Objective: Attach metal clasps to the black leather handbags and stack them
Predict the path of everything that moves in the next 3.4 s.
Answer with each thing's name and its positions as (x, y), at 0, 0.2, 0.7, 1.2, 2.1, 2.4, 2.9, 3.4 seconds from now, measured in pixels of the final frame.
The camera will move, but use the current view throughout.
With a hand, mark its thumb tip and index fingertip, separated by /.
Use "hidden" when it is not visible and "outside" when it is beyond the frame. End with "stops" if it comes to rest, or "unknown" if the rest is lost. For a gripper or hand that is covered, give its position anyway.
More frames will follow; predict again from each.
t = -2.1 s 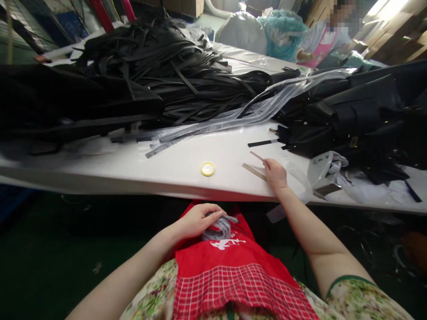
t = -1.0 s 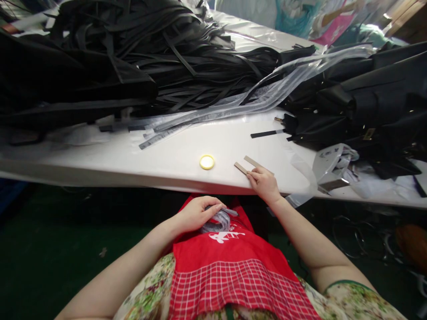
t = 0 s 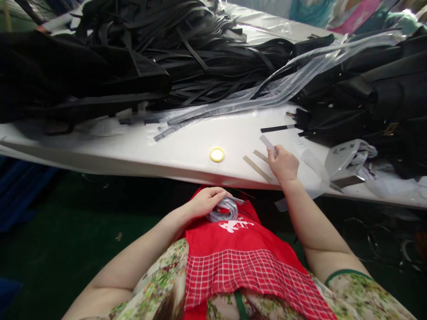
coiled black strap in translucent sleeve: (225, 209) (221, 210) (219, 212) (220, 209) (224, 212) (227, 214) (228, 213) (240, 201)
tan and white paper strip: (268, 145) (253, 153) hidden hidden (224, 199) (228, 204) (240, 201) (252, 197)
left hand: (229, 193)/(232, 199) (224, 194)/(227, 198) (224, 195)/(227, 198) (224, 198)/(230, 201) (223, 201)/(223, 206) (228, 207)/(223, 199) (239, 210)/(238, 206) (267, 200)/(259, 194)
right hand: (268, 152)/(272, 152) (260, 159)/(258, 162) (234, 220)/(240, 224) (227, 209)/(230, 211) (230, 197)/(229, 206) (227, 204)/(225, 206) (241, 227)/(232, 204) (369, 169)/(357, 172)

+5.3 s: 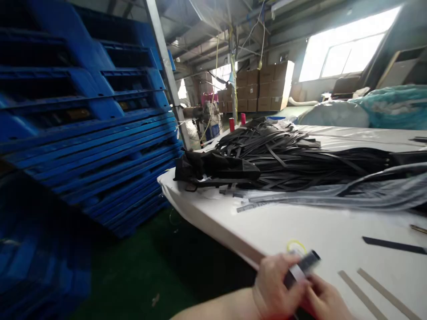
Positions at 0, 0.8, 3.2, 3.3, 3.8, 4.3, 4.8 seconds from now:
coiled black strap in translucent sleeve: (300, 271) (213, 176) stops
black strap in translucent sleeve: hidden (335, 194) hidden (190, 255) (200, 280) (184, 249) (190, 248)
left hand: (301, 283)/(295, 256) (258, 202)/(256, 201) unknown
right hand: (293, 285)/(288, 283) (327, 297)/(325, 308) (216, 273)/(206, 256) (203, 275)/(196, 241) (199, 240)/(202, 246) (177, 292)/(177, 308) (194, 249)/(188, 239)

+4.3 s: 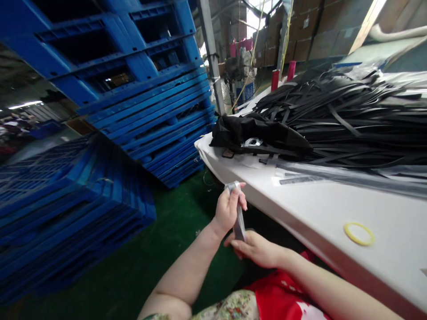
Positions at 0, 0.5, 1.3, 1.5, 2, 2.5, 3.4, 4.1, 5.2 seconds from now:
black strap in translucent sleeve: (238, 209) (246, 210) (241, 202) (227, 194) (242, 201) (264, 202) (354, 275) outside outside
left hand: (238, 192)/(246, 190) (240, 192)/(257, 214) (230, 176)/(256, 199) (226, 184)/(236, 172) (231, 178)/(247, 204) (270, 201)/(268, 205) (335, 226)/(352, 268) outside (405, 305)/(391, 317)
right hand: (235, 241)/(233, 251) (248, 211)/(241, 202) (234, 219)/(230, 219) (232, 253)/(222, 263) (251, 212)/(248, 196) (268, 212)/(260, 227) (370, 270)/(348, 265) outside (393, 319)/outside

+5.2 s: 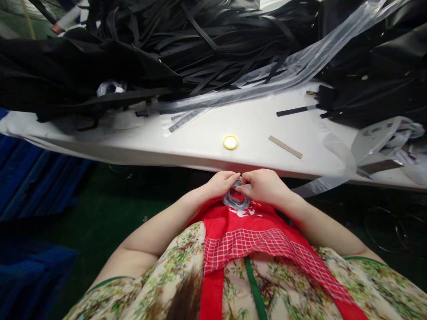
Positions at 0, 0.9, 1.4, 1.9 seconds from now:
left hand: (243, 176)/(242, 186) (246, 190)/(245, 194) (241, 182)/(239, 190) (243, 185)/(237, 180)
right hand: (240, 188)/(246, 189) (238, 173)/(238, 181) (242, 177)/(241, 179) (242, 184)/(241, 183)

